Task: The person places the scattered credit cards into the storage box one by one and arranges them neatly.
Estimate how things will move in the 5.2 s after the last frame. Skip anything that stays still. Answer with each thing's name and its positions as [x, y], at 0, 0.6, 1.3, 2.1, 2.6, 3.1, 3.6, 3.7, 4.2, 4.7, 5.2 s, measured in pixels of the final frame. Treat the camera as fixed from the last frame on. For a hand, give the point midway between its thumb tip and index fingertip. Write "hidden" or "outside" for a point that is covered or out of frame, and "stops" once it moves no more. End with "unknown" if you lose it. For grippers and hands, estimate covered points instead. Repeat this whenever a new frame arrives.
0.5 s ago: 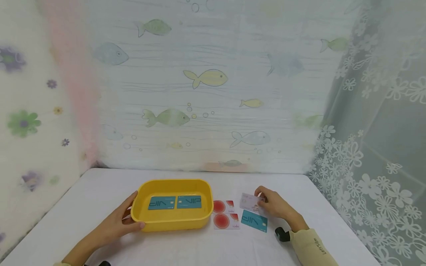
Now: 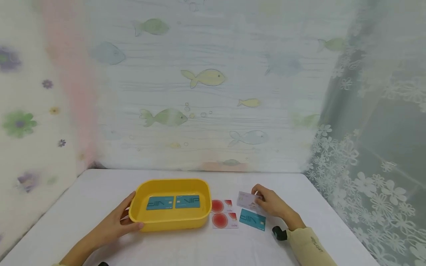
pale pink card: [248, 200] [244, 196] [235, 188] [209, 180] [194, 185] [181, 192] [170, 199] [168, 200] [160, 206] [156, 210] [156, 211]
right hand: [252, 197] [248, 193] [239, 185] [213, 177] [197, 182] [184, 188] [174, 194] [172, 195] [163, 201] [161, 205] [160, 206]

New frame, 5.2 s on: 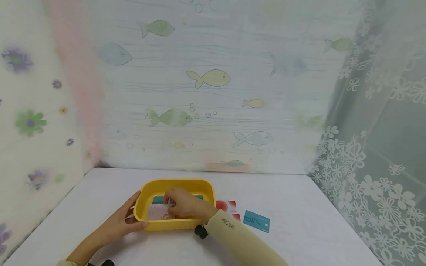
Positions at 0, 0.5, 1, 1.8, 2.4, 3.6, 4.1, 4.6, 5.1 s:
right hand: [165, 208] [165, 211] [164, 212] [164, 210] [179, 201] [223, 188] [226, 188] [228, 195] [227, 204]

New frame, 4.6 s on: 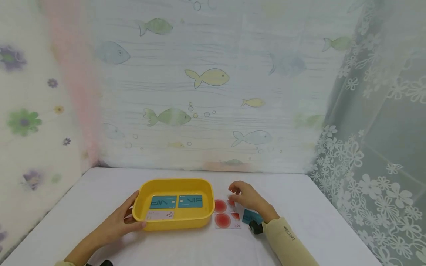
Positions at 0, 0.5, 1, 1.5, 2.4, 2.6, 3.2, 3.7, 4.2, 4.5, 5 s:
white card with red circles: [225, 205] [225, 206] [225, 205] [225, 205] [225, 204] [222, 200] [223, 197] [230, 203] [229, 201] [229, 201] [230, 195]
right hand: [227, 194] [225, 202] [226, 204] [226, 205] [227, 206] [225, 203] [226, 198] [230, 199] [230, 196] [230, 195] [231, 191]

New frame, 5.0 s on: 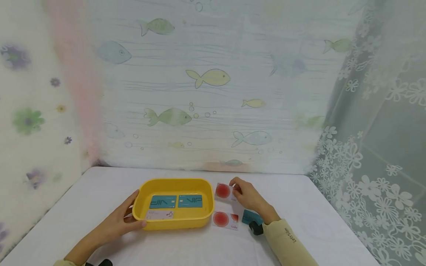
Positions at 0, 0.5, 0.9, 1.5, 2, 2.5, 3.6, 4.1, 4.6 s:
white card with red circles: [226, 192] [225, 188] [224, 183] [210, 181] [196, 186] [189, 197] [187, 208] [188, 210] [189, 212]
right hand: [229, 189] [229, 186] [228, 180] [214, 177] [200, 183] [191, 192] [191, 203] [190, 206] [191, 208]

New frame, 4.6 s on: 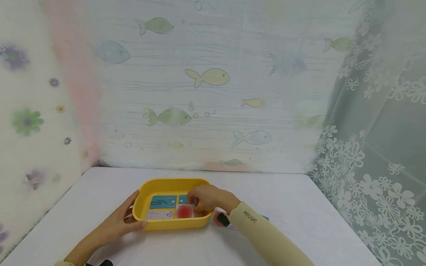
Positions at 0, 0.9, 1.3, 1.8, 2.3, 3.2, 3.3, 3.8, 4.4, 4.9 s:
teal VIP card: [266, 218] [266, 218] [266, 218] [266, 218] [266, 218] [266, 218] [266, 218] [256, 220] stops
right hand: [191, 209] [191, 205] [198, 197] [213, 197] [230, 204] [249, 212] [250, 213] [254, 216] [256, 219] [256, 219]

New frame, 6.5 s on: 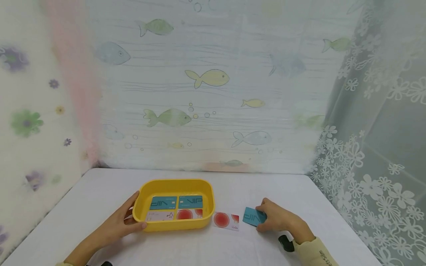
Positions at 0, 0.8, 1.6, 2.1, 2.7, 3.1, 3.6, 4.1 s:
teal VIP card: [255, 217] [253, 210] [247, 204] [237, 195] [222, 186] [206, 186] [191, 186] [176, 185]
right hand: [253, 219] [250, 211] [244, 206] [234, 198] [218, 189] [203, 187] [187, 188] [174, 187]

